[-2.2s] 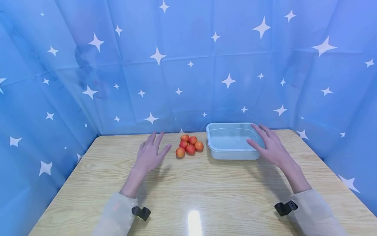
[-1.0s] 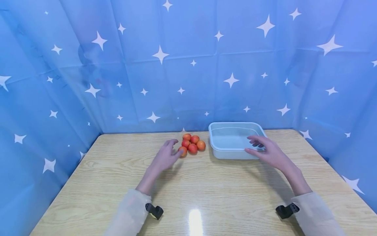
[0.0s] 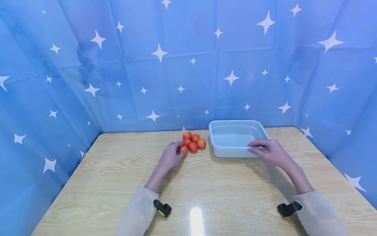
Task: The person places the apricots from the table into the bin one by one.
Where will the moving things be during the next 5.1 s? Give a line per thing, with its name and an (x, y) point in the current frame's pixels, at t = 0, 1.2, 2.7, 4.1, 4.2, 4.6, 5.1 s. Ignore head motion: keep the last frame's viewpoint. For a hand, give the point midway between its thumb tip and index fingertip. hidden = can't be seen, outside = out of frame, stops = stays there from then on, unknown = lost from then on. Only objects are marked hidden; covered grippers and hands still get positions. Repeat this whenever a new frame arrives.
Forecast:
orange-red apricot: (184, 150) (186, 144) (207, 134) (246, 135) stops
left hand: (190, 148) (193, 141) (214, 133) (226, 137) (226, 137) (223, 136) (220, 135)

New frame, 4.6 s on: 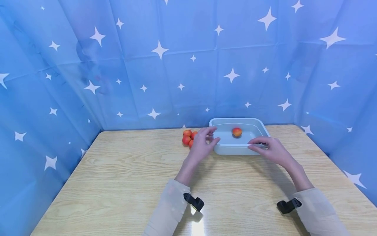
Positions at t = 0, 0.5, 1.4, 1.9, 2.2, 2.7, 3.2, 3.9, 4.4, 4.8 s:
red apricot: (191, 144) (191, 144) (191, 144) (191, 144) (191, 144) (192, 144) (191, 148) (192, 144) (194, 137) (196, 135)
left hand: (223, 134) (220, 133) (211, 135) (203, 138) (202, 141) (202, 146) (201, 148) (201, 144) (203, 138) (204, 134)

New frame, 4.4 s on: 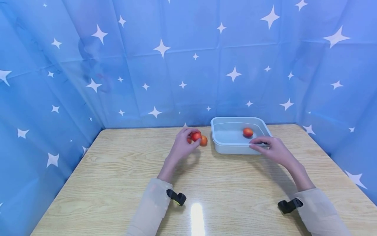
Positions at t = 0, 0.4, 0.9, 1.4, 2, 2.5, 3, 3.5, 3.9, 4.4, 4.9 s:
red apricot: (196, 136) (198, 134) (205, 131) (215, 131) (223, 135) stops
left hand: (205, 137) (205, 133) (213, 130) (222, 130) (231, 134) (235, 136) (230, 133) (224, 132) (217, 131) (214, 134) (213, 140)

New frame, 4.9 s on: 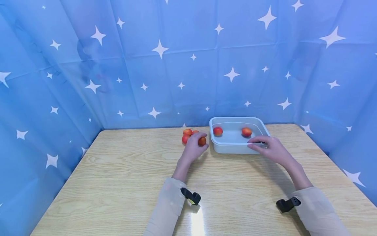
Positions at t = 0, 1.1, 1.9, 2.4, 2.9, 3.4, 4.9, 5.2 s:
orange apricot: (202, 141) (200, 143) (202, 135) (206, 130) (214, 130) (220, 131) hidden hidden
left hand: (212, 140) (207, 142) (210, 133) (213, 129) (221, 129) (228, 130) (238, 134) (236, 133)

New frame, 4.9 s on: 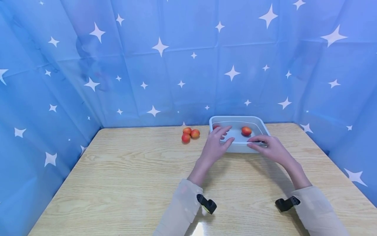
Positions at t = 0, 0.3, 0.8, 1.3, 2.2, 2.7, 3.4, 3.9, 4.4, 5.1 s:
red apricot: (186, 138) (186, 138) (186, 138) (186, 138) (186, 138) (186, 138) (186, 139) (185, 139) (188, 133) (197, 126)
left hand: (238, 133) (236, 132) (229, 133) (218, 131) (205, 131) (198, 132) (193, 137) (192, 137) (196, 132) (204, 125)

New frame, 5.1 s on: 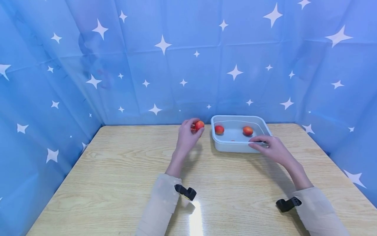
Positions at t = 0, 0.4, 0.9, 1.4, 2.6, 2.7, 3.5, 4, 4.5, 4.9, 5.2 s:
red apricot: (200, 125) (205, 123) (211, 122) (220, 124) (229, 129) (231, 132) (248, 138) stops
left hand: (206, 124) (212, 122) (218, 121) (227, 123) (235, 128) (235, 128) (237, 127) (233, 126) (224, 126) (215, 126) (210, 126)

